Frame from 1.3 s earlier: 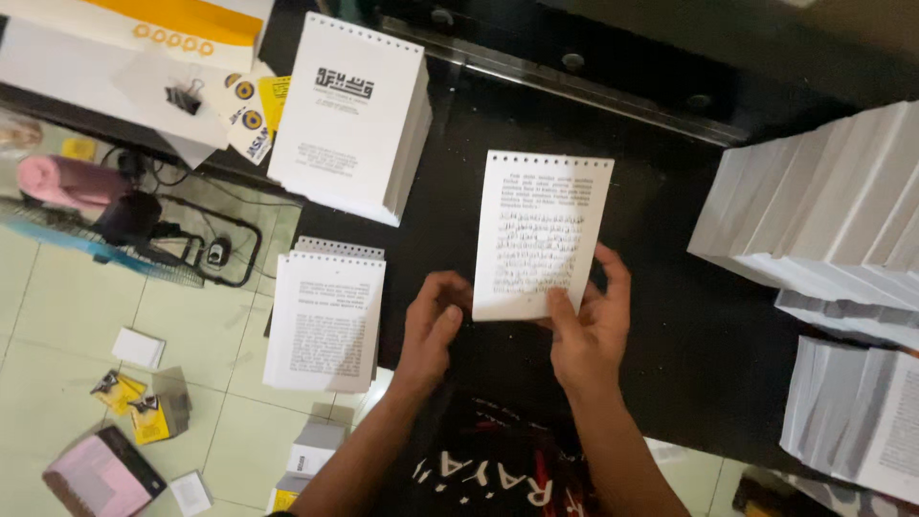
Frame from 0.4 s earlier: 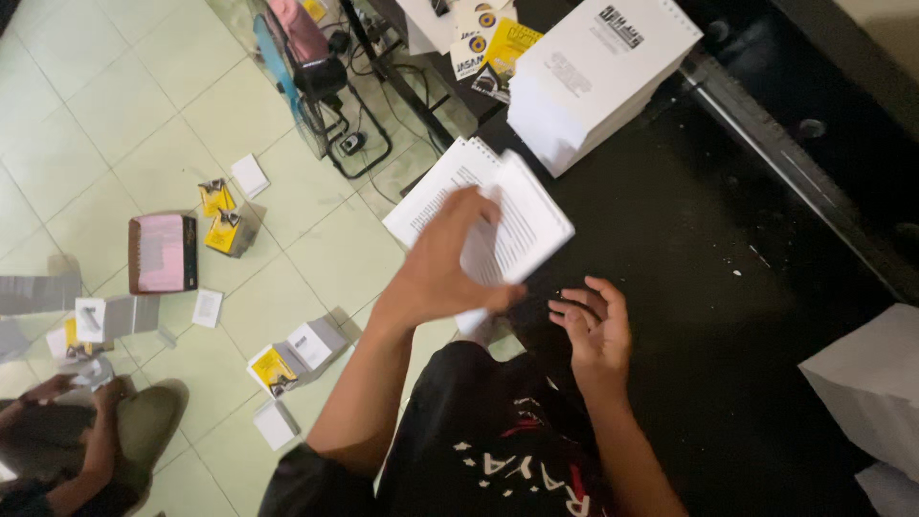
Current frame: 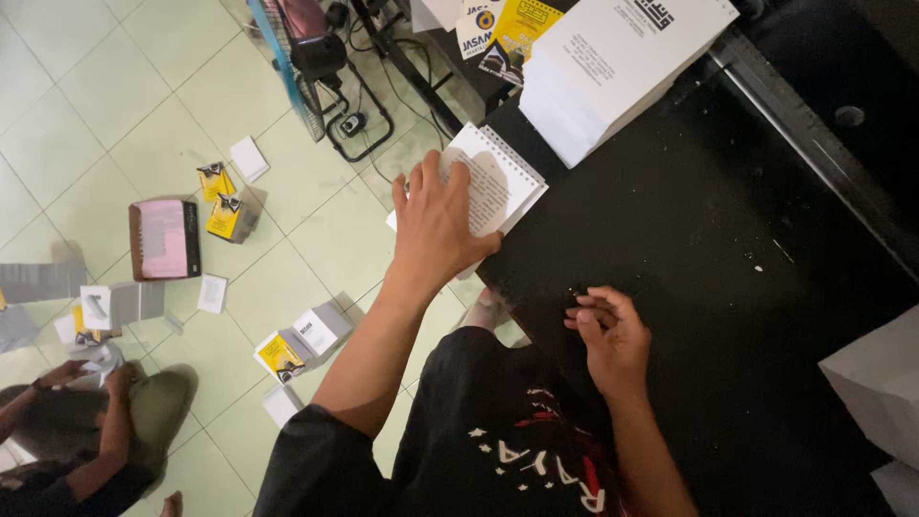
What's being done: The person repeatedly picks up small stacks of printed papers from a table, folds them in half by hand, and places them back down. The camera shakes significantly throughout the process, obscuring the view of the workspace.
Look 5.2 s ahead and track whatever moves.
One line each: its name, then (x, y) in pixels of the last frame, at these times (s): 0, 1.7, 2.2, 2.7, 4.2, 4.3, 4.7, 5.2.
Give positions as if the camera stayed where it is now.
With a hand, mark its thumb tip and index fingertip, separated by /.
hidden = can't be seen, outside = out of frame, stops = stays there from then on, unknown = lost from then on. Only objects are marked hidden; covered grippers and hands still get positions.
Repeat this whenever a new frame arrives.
small stack of printed pages with Arabic text: (482, 187) (439, 173) stops
small stack of pages with dense text: outside outside outside outside (760, 481) (743, 455) (724, 358) (692, 163)
left hand: (497, 252)/(462, 193) outside outside outside (774, 471)/(787, 463) (749, 449)/(763, 439) (698, 363)/(711, 351) (598, 250)/(588, 220)
right hand: (585, 320)/(593, 300) outside outside outside (742, 468)/(771, 474) (730, 451)/(752, 453) (709, 414)/(771, 419) (682, 212)/(724, 205)

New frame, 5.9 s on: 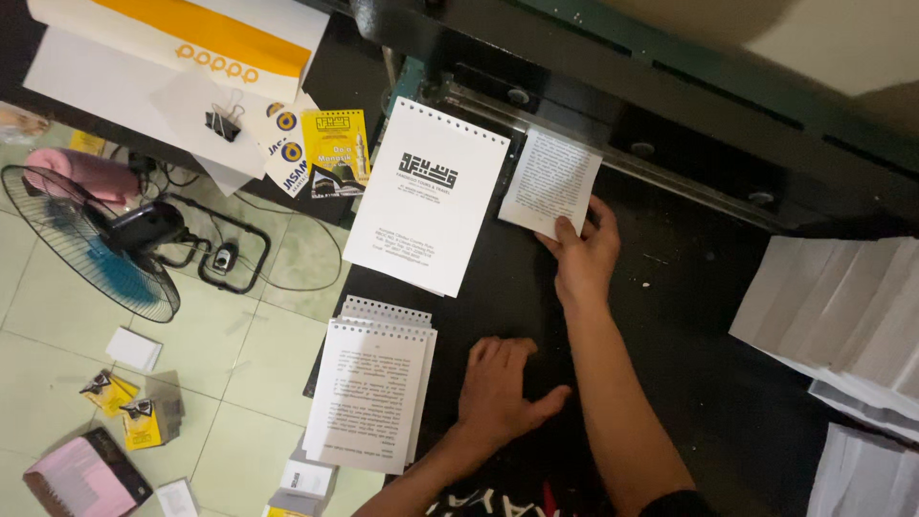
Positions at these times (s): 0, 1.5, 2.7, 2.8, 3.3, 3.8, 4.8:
small stack of pages with dense text: (551, 181) (570, 411) (366, 381) stops
left hand: (566, 398)/(536, 358) (544, 475)/(584, 409) outside/(725, 501) outside outside outside outside/(835, 512)
right hand: (564, 226)/(588, 207) (614, 470)/(631, 405) outside outside outside outside (794, 499)/(815, 503)

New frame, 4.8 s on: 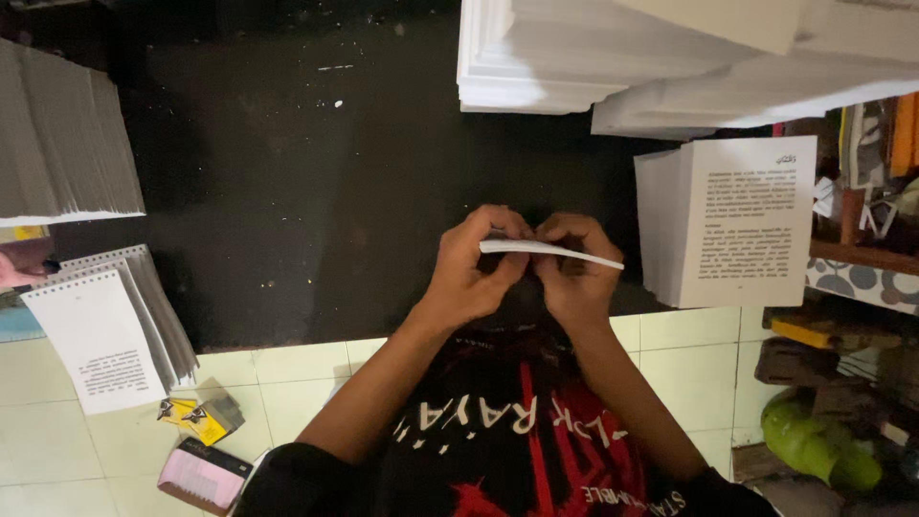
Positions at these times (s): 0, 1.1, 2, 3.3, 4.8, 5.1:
small stack of pages titled DO'A RINGKAS: (550, 251) (190, 106) (121, 33) (157, 260) (74, 348) (74, 348)
left hand: (529, 257)/(520, 246) (220, 255)/(199, 244) (231, 251)/(213, 230) (111, 319)/(143, 268) (440, 347)/(433, 310) (619, 279)/(616, 223)
right hand: (535, 253)/(548, 247) (227, 155)/(249, 106) (161, 73)/(177, 35) (217, 293)/(222, 219) outside/(483, 504) (822, 303)/(867, 281)

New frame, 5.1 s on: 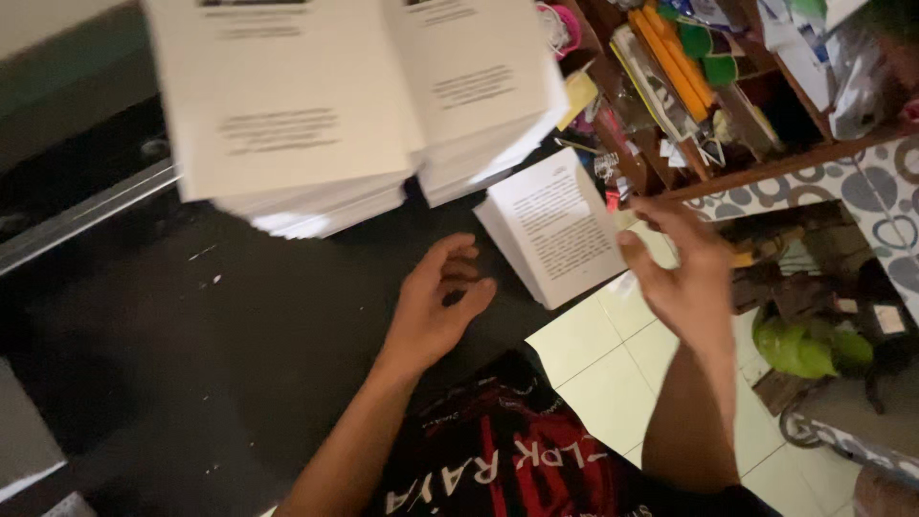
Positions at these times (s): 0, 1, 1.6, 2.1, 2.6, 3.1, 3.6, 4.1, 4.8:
small stack of printed pages with heading: (557, 224) (510, 248) (425, 308) (437, 311) (323, 313) (107, 322) (55, 286) (49, 288) (111, 332)
left hand: (492, 293)/(473, 252) (503, 284)/(489, 253) (402, 324)/(392, 309) (398, 325)/(387, 311) (306, 367)/(294, 350) (137, 454)/(101, 462) (161, 444)/(131, 439) (150, 445)/(121, 439) (124, 474)/(104, 465)
right hand: (623, 241)/(637, 214) (627, 229)/(632, 212) (429, 321)/(424, 298) (423, 317)/(437, 310) (356, 349)/(362, 298) (128, 354)/(138, 307) (52, 317)/(71, 274) (42, 320)/(61, 275) (119, 380)/(128, 322)

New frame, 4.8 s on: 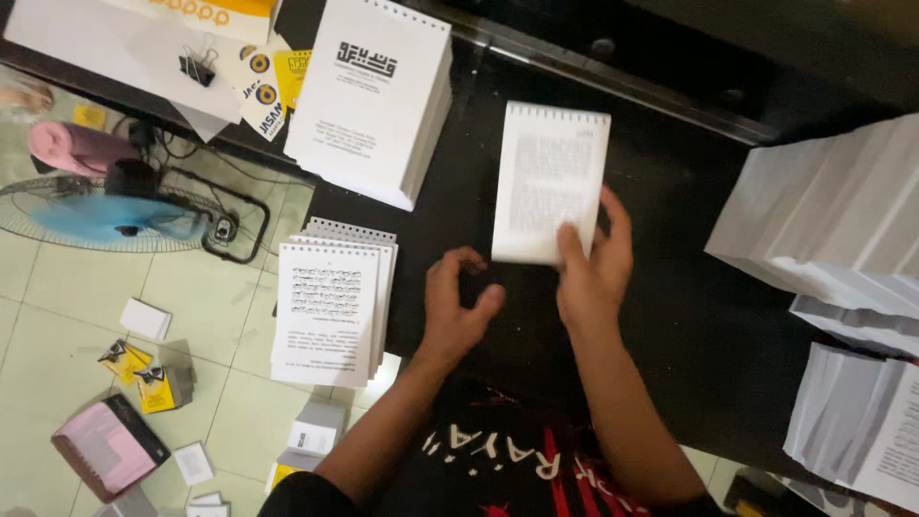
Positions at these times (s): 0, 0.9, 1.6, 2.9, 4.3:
small stack of printed pages with heading: (550, 184) (342, 315) (319, 318) stops
small stack of printed pages with Arabic text: (893, 438) (893, 438) (893, 438) (784, 412) (563, 230)
left hand: (502, 297)/(482, 273) (413, 391)/(324, 369) (701, 461)/(689, 401) (783, 442)/(798, 423) (529, 275)/(500, 256)
right hand: (566, 236)/(604, 203) (554, 326)/(542, 315) outside outside (587, 287)/(616, 240)

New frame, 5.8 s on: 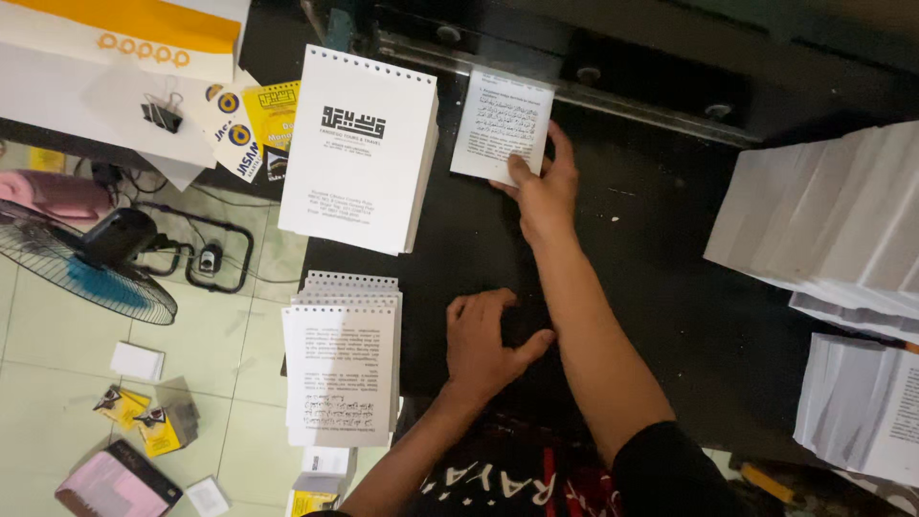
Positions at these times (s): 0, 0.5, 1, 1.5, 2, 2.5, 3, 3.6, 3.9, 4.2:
small stack of printed pages with Arabic text: (503, 129) (564, 278) (523, 437) (332, 348) (313, 366) stops
small stack of pages with printed paragraphs: (896, 419) (896, 419) (896, 419) (896, 419) (896, 419) (896, 419) (886, 426) (857, 413) (847, 408) (807, 396)
left hand: (551, 341)/(517, 308) (503, 363)/(508, 331) outside/(558, 417) (407, 430)/(320, 395) outside/(759, 498) outside/(883, 424) outside (907, 472)/(888, 429) (889, 462)/(877, 425) (848, 464)/(845, 429)
right hand: (516, 164)/(553, 133) (598, 344)/(634, 284) (577, 440)/(565, 384) (539, 398)/(533, 382) outside outside outside outside outside outside

